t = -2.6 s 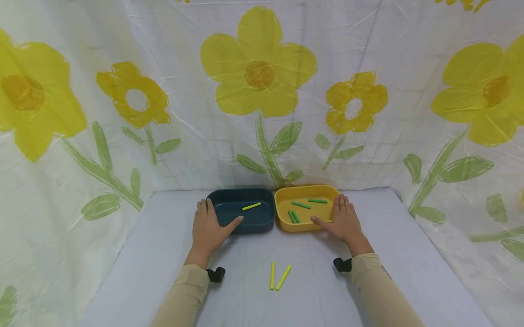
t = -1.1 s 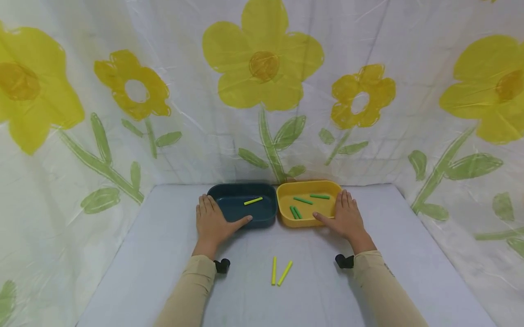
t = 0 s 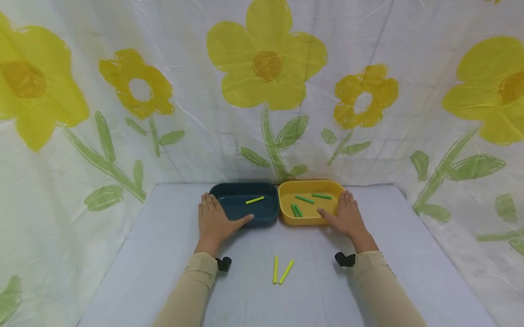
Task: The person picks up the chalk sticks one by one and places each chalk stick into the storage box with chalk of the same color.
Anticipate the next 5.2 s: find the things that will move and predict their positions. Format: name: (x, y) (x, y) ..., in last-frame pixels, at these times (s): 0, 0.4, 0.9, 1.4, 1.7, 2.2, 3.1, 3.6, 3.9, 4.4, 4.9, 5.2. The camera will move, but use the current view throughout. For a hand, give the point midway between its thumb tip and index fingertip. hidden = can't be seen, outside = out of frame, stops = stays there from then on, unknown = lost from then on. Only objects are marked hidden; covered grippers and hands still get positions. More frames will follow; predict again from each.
yellow chalk stick: (287, 272) (287, 272) (287, 272) (287, 272) (287, 272) (287, 272) (287, 272) (287, 271) (287, 270) (288, 270) (290, 265) (290, 261)
right hand: (328, 201) (327, 198) (318, 203) (305, 222) (298, 240) (288, 262) (286, 274) (284, 275) (283, 276) (284, 275) (286, 270) (286, 265)

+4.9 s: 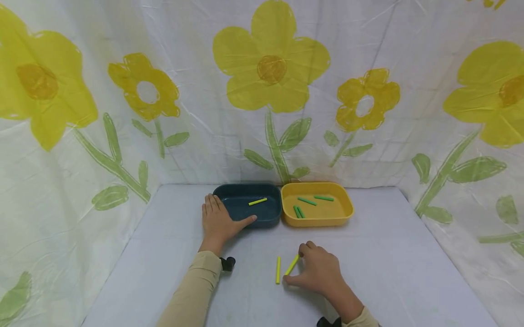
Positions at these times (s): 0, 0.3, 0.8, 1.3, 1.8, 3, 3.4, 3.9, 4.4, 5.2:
yellow chalk stick: (292, 265) (293, 261) (291, 254) (287, 245) (282, 239) (277, 218) (276, 214) (274, 213) (274, 213) (264, 213)
right hand: (289, 270) (289, 265) (287, 257) (283, 249) (279, 243) (275, 222) (274, 218) (272, 217) stops

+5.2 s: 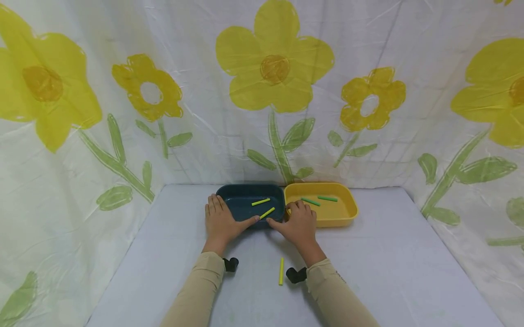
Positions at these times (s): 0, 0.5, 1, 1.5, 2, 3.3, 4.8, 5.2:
right hand: (274, 216) (274, 215) (272, 220) (268, 241) (270, 258) (273, 271) (276, 273) (275, 266)

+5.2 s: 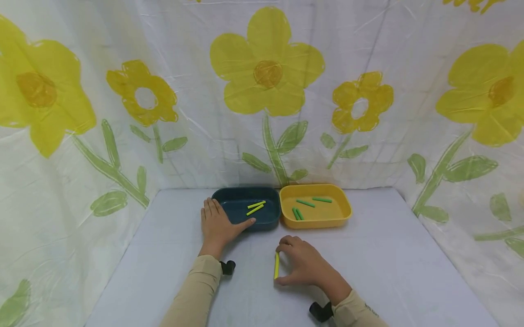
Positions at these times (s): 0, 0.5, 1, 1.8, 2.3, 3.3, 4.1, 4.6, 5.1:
yellow chalk stick: (277, 266) (274, 254) (276, 239) (276, 221) (276, 216) (274, 214) (271, 213) (253, 212) (253, 212)
right hand: (272, 267) (270, 254) (271, 240) (272, 224) (273, 217) stops

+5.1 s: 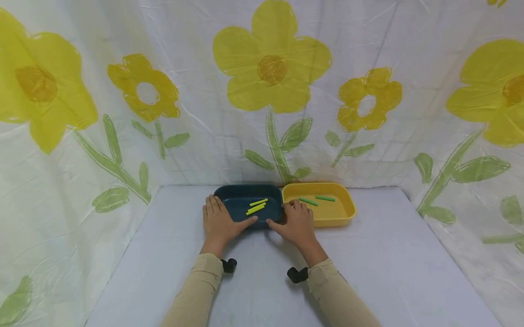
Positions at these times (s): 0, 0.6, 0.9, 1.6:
right hand: (272, 215) (278, 215) (281, 215) (294, 219)

